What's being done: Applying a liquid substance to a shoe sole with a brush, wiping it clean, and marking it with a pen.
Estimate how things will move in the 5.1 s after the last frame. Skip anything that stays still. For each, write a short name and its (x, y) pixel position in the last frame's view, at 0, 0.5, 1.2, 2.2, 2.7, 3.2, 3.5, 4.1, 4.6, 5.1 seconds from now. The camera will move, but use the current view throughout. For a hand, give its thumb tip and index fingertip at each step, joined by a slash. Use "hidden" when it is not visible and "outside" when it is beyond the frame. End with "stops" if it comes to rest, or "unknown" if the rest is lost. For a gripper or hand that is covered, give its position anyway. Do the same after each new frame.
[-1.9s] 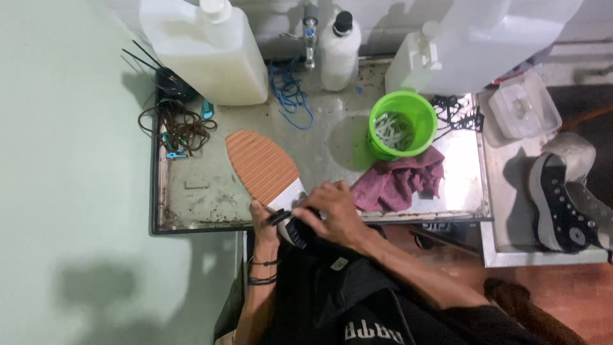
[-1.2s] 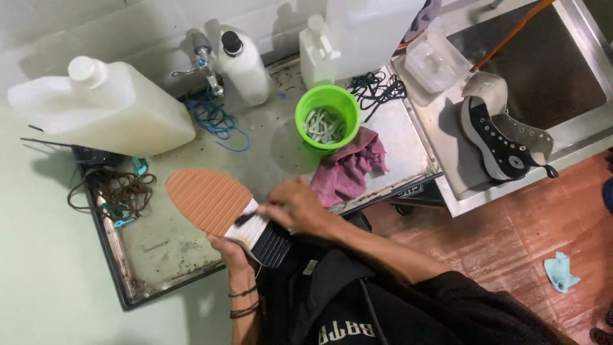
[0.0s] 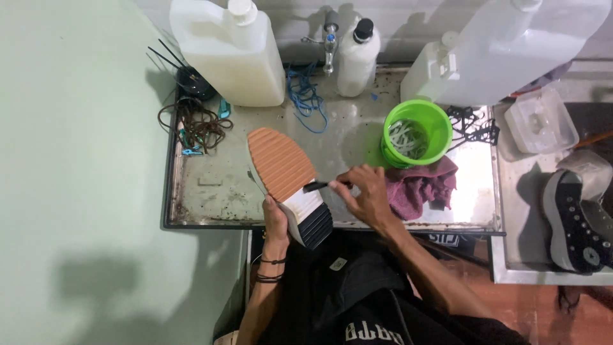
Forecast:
sneaker with tan, white and black sole: (288, 186) (279, 191) (268, 196) (270, 193) (270, 192) (275, 195) (274, 194) (269, 196) (269, 197) (265, 190)
small black brush: (328, 184) (312, 198) (313, 207) (306, 220) (299, 216) (304, 198) (308, 192) (315, 185) (303, 205) (299, 215)
left hand: (263, 191)/(280, 171) (255, 199)/(266, 176) (248, 204)/(258, 177) (249, 207)/(256, 177) (246, 200)/(259, 177) (253, 208)/(264, 183) (253, 206)/(265, 181) (242, 202)/(254, 178) (242, 200)/(252, 176) (239, 203)/(249, 176)
right hand: (327, 185)/(333, 185) (318, 196)/(323, 195) (317, 205)/(323, 204) (309, 218)/(316, 217) (310, 208)/(313, 206) (309, 199)/(314, 199) (309, 195)/(317, 194) (316, 189)/(321, 189) (304, 205)/(309, 205) (308, 209)/(313, 209)

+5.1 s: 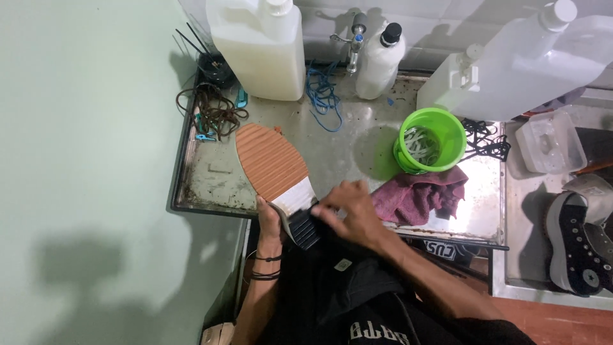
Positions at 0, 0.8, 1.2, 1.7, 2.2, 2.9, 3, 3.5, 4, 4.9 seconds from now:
small black brush: (312, 210) (322, 189) (311, 201) (323, 189) (315, 196) (299, 207) (319, 189) (299, 207) (330, 183) (307, 204)
left hand: (255, 191)/(264, 168) (261, 191)/(275, 171) (262, 193)/(269, 170) (262, 195)/(279, 177) (259, 196)/(271, 176) (260, 192)/(272, 173) (257, 192)/(268, 173) (267, 193)/(278, 176) (261, 195)/(272, 174) (267, 194)/(285, 175)
right hand: (322, 205)/(327, 205) (325, 190)/(331, 190) (320, 199)/(325, 195) (323, 190)/(328, 191) (320, 197)/(326, 197) (307, 204)/(314, 204) (320, 193)/(325, 194) (308, 205)/(314, 203) (332, 186)/(338, 188) (313, 202)/(317, 202)

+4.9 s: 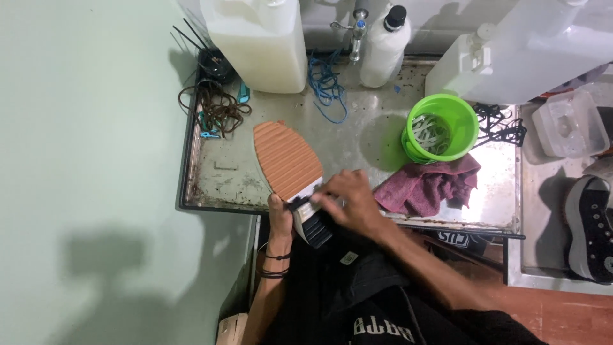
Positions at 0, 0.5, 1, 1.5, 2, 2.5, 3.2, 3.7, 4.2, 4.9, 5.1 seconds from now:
small black brush: (310, 199) (322, 186) (314, 199) (316, 198) (331, 186) (321, 207) (323, 191) (327, 186) (323, 199) (311, 196) (324, 182)
left hand: (270, 190)/(288, 169) (271, 189)/(284, 168) (263, 187)/(276, 162) (266, 187)/(273, 164) (258, 187)/(280, 169) (258, 189)/(270, 167) (259, 183)/(287, 176) (258, 185)/(270, 164) (252, 180)/(266, 162) (268, 186)/(280, 165) (268, 189)/(277, 164)
right hand: (317, 197)/(321, 197) (328, 189)/(333, 189) (322, 195)/(328, 193) (326, 196)/(328, 193) (331, 192)/(334, 192) (325, 206)/(331, 205) (326, 194)/(333, 193) (330, 191)/(333, 191) (328, 197)/(334, 198) (320, 192)/(325, 192) (327, 183)/(333, 183)

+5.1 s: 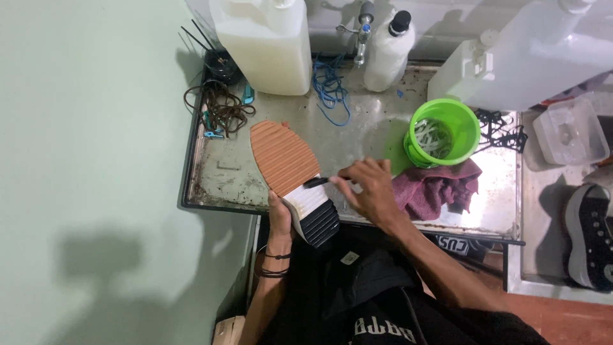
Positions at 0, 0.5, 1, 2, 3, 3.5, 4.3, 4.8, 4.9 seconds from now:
sneaker with tan, white and black sole: (293, 181) (297, 177) (296, 182) (275, 179) (295, 168) (291, 169) (295, 165) (291, 172) (298, 171)
small black brush: (328, 180) (308, 199) (336, 181) (408, 171) (314, 230) (317, 238) (306, 229) (324, 232) (310, 230)
pink cloth: (436, 190) (436, 190) (436, 190) (419, 179) (322, 189) (332, 184) (341, 176) (336, 176) (344, 175)
left hand: (271, 186)/(281, 162) (275, 184)/(288, 164) (271, 186)/(283, 165) (253, 178)/(261, 164) (276, 183)/(285, 170) (278, 179)/(293, 168) (283, 180)/(297, 158) (272, 183)/(292, 172) (280, 188)/(300, 180)
right hand: (330, 182)/(336, 181) (318, 195)/(324, 195) (338, 183)/(344, 182) (405, 179)/(405, 172) (312, 209)/(304, 205) (319, 213)/(306, 217) (311, 198)/(303, 195) (320, 200)/(314, 194) (316, 209)/(303, 199)

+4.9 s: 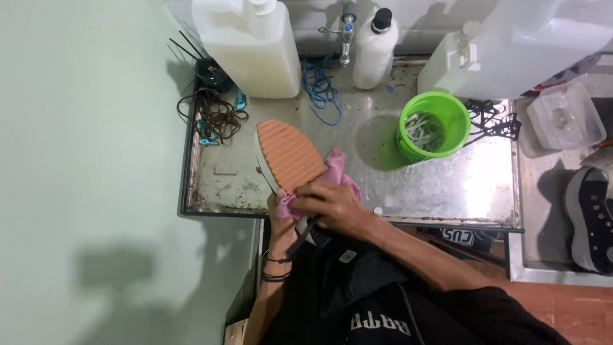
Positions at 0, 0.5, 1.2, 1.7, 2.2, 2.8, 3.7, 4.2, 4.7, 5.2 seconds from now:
sneaker with tan, white and black sole: (292, 176) (270, 185) (258, 187) (265, 185) (276, 180) (275, 191) (282, 183) (278, 190) (282, 192) (288, 190)
small black brush: (304, 235) (368, 172) (353, 184) (367, 181) (350, 186) (327, 193) (301, 231) (322, 207) (328, 198) (317, 225)
left hand: (274, 194)/(294, 185) (236, 188)/(255, 165) (230, 195)/(253, 170) (231, 189)/(248, 166) (265, 188)/(278, 159) (250, 194)/(264, 171) (265, 189)/(286, 171) (253, 192)/(271, 171) (253, 188)/(268, 174) (268, 195)/(278, 170)
right hand: (309, 213)/(295, 204) (353, 169)/(352, 164) (349, 184)/(342, 182) (368, 187)/(358, 172) (298, 211)/(292, 209) (328, 180)/(322, 177) (297, 211)/(289, 210) (335, 197)/(322, 197) (336, 191)/(329, 188) (318, 200)/(309, 199)

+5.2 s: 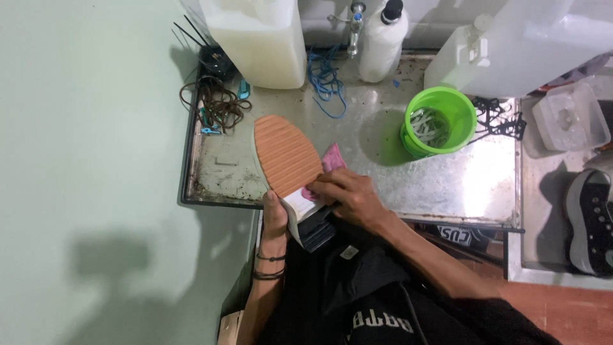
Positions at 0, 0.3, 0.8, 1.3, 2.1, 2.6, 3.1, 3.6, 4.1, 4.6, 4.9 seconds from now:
sneaker with tan, white and black sole: (292, 180) (279, 177) (269, 176) (255, 169) (247, 168) (248, 170) (244, 170) (241, 171) (240, 169) (229, 167) (226, 170)
small black brush: (321, 217) (352, 183) (354, 183) (376, 174) (339, 196) (352, 182) (357, 165) (353, 168) (353, 160) (325, 184) (359, 167)
pink cloth: (329, 173) (335, 179) (335, 181) (338, 182) (330, 179) (331, 175) (328, 174) (329, 175) (327, 176) (327, 192) (329, 184)
left hand: (272, 184)/(282, 159) (251, 177)/(260, 156) (235, 171)/(250, 153) (219, 168)/(241, 148) (216, 168)/(235, 158) (224, 178)/(228, 165) (237, 184)/(222, 169) (230, 190)/(215, 175) (238, 186)/(218, 174) (210, 182)/(206, 178) (194, 178)/(192, 172)
right hand: (322, 192)/(313, 190) (340, 174)/(336, 171) (341, 182)/(338, 175) (365, 179)/(367, 173) (320, 193)/(322, 191) (324, 185)/(326, 188) (325, 180)/(325, 183) (321, 180)/(323, 181) (322, 183)/(324, 183) (305, 217)/(315, 207) (324, 195)/(326, 190)

